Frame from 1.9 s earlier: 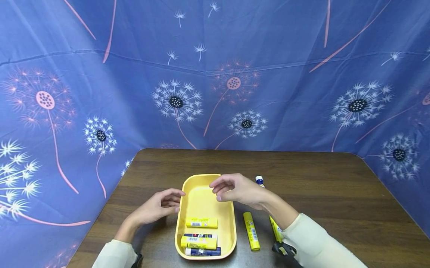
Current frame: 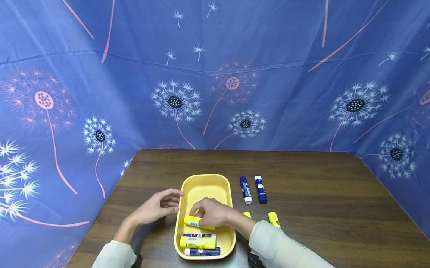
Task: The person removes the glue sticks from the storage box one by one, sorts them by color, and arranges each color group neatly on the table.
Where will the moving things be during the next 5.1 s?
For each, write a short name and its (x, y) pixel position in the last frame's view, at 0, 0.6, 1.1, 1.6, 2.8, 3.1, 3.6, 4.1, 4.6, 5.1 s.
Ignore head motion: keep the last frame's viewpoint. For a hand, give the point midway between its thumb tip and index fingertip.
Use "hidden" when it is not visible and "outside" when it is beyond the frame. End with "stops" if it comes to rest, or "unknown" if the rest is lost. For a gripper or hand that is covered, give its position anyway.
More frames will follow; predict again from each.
yellow glue stick: (199, 223) (200, 212) (207, 207) (220, 198) (262, 187) (274, 194) (285, 210) (293, 225) (291, 230) (291, 231)
right hand: (199, 225) (199, 213) (206, 207) (220, 195) (266, 183) (279, 191) (290, 206) (299, 219) (297, 225) (296, 223)

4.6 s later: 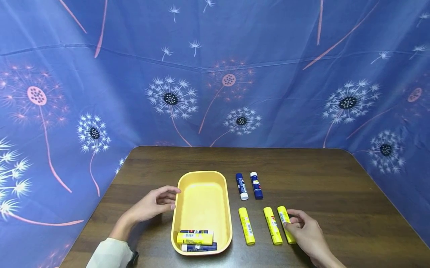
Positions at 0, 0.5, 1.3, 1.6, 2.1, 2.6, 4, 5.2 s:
blue glue stick with white base: (196, 232) (196, 232) (196, 232) (196, 232) (196, 232) (196, 232) (198, 224) (208, 192)
right hand: (291, 220) (291, 218) (264, 183) (238, 194) (212, 205) (197, 224) (198, 226) (209, 188)

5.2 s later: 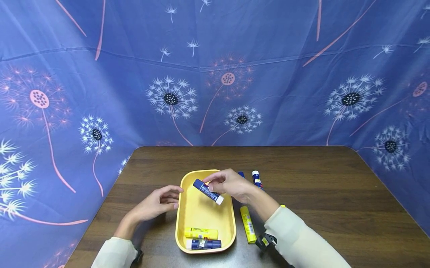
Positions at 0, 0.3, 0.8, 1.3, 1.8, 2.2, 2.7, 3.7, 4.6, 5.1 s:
blue glue stick with white base: (208, 191) (220, 184) (246, 175) (273, 173) (277, 182) stops
right hand: (209, 188) (221, 180) (249, 169) (278, 168) (284, 178) (282, 180) (284, 177) (230, 183) (198, 225) (200, 237)

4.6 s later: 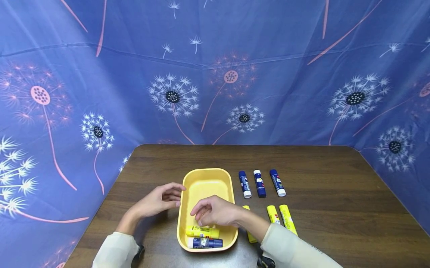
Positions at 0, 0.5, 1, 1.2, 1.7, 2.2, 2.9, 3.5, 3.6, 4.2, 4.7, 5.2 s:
yellow glue stick: (203, 232) (203, 232) (205, 232) (205, 230) (217, 206) (246, 191) (285, 198) (305, 214) (304, 215) (300, 219) (301, 223) (301, 225)
right hand: (199, 224) (202, 236) (202, 235) (203, 233) (214, 204) (246, 185) (289, 192) (311, 207) (310, 209) (307, 214) stops

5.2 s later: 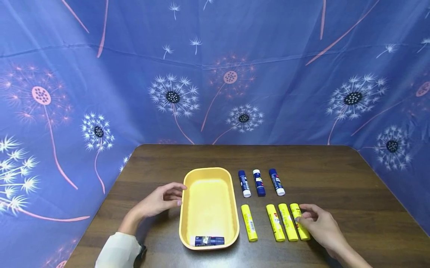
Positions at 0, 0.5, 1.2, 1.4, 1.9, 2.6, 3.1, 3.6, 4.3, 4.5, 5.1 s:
blue glue stick with white base: (207, 240) (207, 240) (207, 240) (207, 240) (207, 240) (207, 240) (207, 241) (206, 241) (220, 201) (225, 192) (251, 174)
right hand: (305, 214) (300, 184) (246, 187) (234, 192) (215, 208) (206, 239) (206, 245) (204, 245) (216, 199) (224, 189) (253, 169)

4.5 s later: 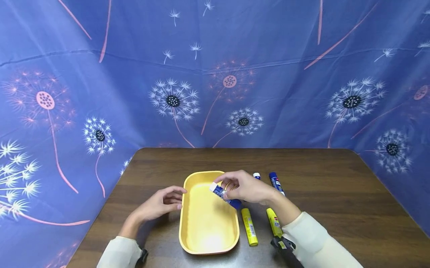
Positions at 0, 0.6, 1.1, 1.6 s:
blue glue stick with white base: (225, 195) (251, 177) (278, 171) (293, 182)
right hand: (223, 192) (252, 172) (282, 165) (298, 177)

